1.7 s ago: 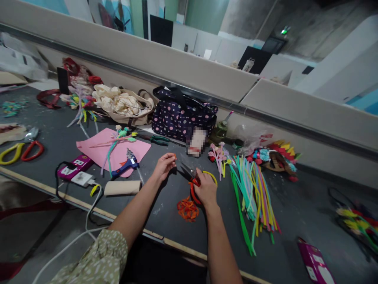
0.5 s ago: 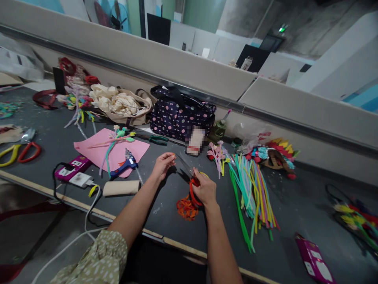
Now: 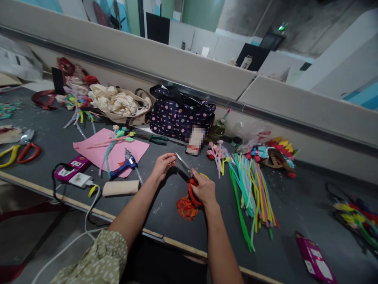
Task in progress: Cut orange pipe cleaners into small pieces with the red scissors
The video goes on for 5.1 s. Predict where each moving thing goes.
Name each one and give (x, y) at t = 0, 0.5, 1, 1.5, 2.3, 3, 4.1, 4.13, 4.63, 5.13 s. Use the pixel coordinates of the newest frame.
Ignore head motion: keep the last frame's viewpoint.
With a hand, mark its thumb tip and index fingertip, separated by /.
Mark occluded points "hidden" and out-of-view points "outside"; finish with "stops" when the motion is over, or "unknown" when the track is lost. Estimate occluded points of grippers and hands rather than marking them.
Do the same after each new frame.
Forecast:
red and yellow handled scissors: (191, 174) (191, 175) (191, 175) (191, 176) (193, 175) (211, 193) (211, 194) (210, 193) (211, 193) (221, 199)
small orange pipe cleaner piece: (175, 157) (175, 157) (175, 157) (175, 158) (164, 154) hidden hidden hidden hidden hidden
left hand: (176, 158)/(175, 156) (176, 158)/(175, 157) (176, 158)/(175, 157) (176, 158)/(175, 157) (163, 153)/(162, 153) (177, 185)/(177, 183) (170, 207)/(171, 203) (170, 206)/(171, 203) (170, 206)/(170, 203) (177, 193)/(178, 192)
right hand: (192, 182)/(192, 170) (192, 183)/(192, 170) (192, 183)/(191, 170) (192, 182)/(190, 171) (196, 179)/(197, 168) (211, 199)/(217, 189) (210, 198)/(216, 189) (210, 198)/(216, 189) (210, 198)/(219, 189) (216, 202)/(221, 200)

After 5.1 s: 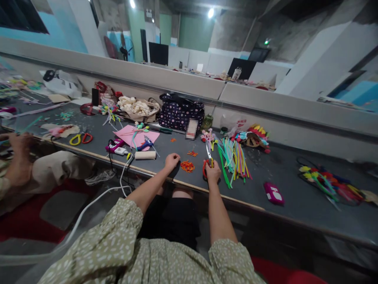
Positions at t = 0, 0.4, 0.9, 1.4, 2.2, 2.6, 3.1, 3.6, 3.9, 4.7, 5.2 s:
red and yellow handled scissors: (210, 161) (209, 160) (208, 159) (201, 160) (192, 147) stops
small orange pipe cleaner piece: hidden hidden (187, 152) (177, 151) (176, 135) (177, 136) (177, 136) (177, 137) (172, 137) (164, 143) (181, 136)
beige cardboard roll: (145, 155) (145, 155) (145, 155) (145, 155) (145, 155) (145, 155) (145, 155) (145, 155) (145, 155) (155, 162) (157, 161)
left hand: (180, 158)/(181, 159) (187, 154)/(188, 154) (187, 152)/(187, 154) (179, 148)/(178, 149) (176, 133)/(176, 135) (177, 135)/(177, 137) (176, 134)/(176, 136) (178, 137)/(177, 136) (170, 140)/(172, 139) (164, 147)/(167, 144) (182, 140)/(182, 137)
right hand: (206, 161)/(211, 163) (205, 161)/(209, 164) (205, 162)/(210, 162) (198, 166)/(204, 163) (191, 153)/(195, 149) stops

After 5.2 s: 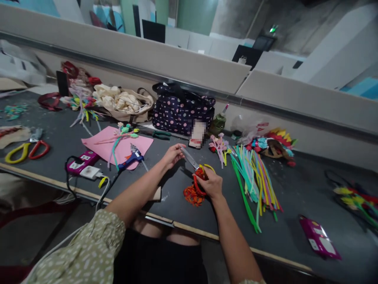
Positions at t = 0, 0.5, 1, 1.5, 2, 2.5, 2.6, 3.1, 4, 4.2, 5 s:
small orange pipe cleaner piece: (183, 148) (182, 149) (183, 149) (180, 146) (183, 148) (183, 146) (183, 146) (183, 148) (183, 149) (181, 149) (174, 146)
left hand: (185, 154)/(185, 149) (181, 150)/(181, 146) (181, 150)/(182, 146) (180, 146)/(179, 145) (183, 150)/(183, 146) (185, 148)/(182, 147) (184, 147)/(182, 146) (185, 149)/(182, 148) (184, 151)/(181, 149) (182, 151)/(180, 149) (175, 144)/(173, 144)

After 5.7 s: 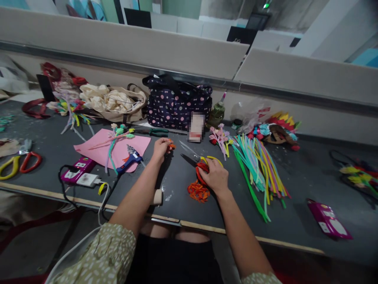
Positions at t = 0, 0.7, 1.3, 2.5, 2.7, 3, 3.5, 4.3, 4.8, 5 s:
small orange pipe cleaner piece: (171, 144) (177, 141) stops
left hand: (172, 143)/(170, 142) (180, 142)/(178, 143) (179, 142)/(177, 142) (179, 141)/(178, 142) (179, 141)/(176, 140) (179, 141)/(176, 139) (181, 141)/(179, 142) stops

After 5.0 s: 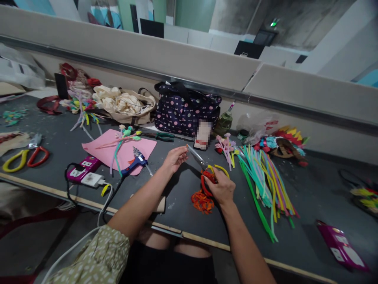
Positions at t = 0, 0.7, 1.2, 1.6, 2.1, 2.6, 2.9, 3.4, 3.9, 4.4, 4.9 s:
red and yellow handled scissors: (204, 166) (203, 167) (202, 167) (202, 167) (200, 168) (199, 161) (197, 163) (205, 166) (202, 164) stops
small orange pipe cleaner piece: (187, 148) (187, 148) (187, 149) (187, 149) (185, 149) (182, 148) (170, 148) (178, 146) (183, 147) stops
left hand: (188, 149)/(186, 149) (188, 150)/(186, 148) (188, 150)/(187, 149) (188, 151)/(186, 149) (185, 150)/(185, 149) (182, 148)/(181, 149) (171, 145)/(170, 146) (177, 146)/(177, 146) (183, 147)/(182, 146) (186, 148)/(184, 147) (187, 147)/(185, 148)
right hand: (206, 176)/(212, 167) (204, 176)/(210, 168) (204, 177)/(209, 169) (203, 178)/(208, 169) (202, 176)/(206, 169) (200, 171)/(205, 165) (197, 172)/(204, 165) (204, 174)/(210, 167) stops

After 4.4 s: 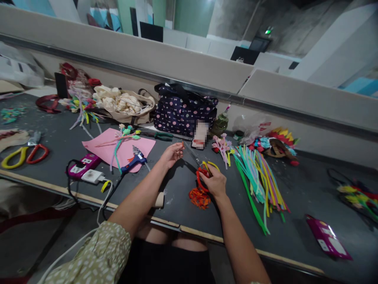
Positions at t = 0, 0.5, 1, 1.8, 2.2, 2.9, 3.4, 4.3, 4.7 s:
red and yellow handled scissors: (199, 163) (200, 162) (199, 163) (198, 163) (197, 163) (197, 164) (215, 160) stops
left hand: (184, 146)/(182, 145) (185, 145)/(183, 146) (186, 146)/(184, 147) (186, 148)/(183, 150) (185, 147)/(182, 148) (176, 143)/(175, 145) (194, 165)/(193, 165) (199, 170)/(203, 167) (199, 172)/(201, 171)
right hand: (201, 172)/(205, 164) (201, 171)/(206, 164) (201, 171)/(206, 164) (199, 172)/(204, 165) (199, 171)/(203, 165) (197, 171)/(203, 164) (213, 165)/(217, 165) (216, 162)/(216, 164) (216, 163)/(215, 165)

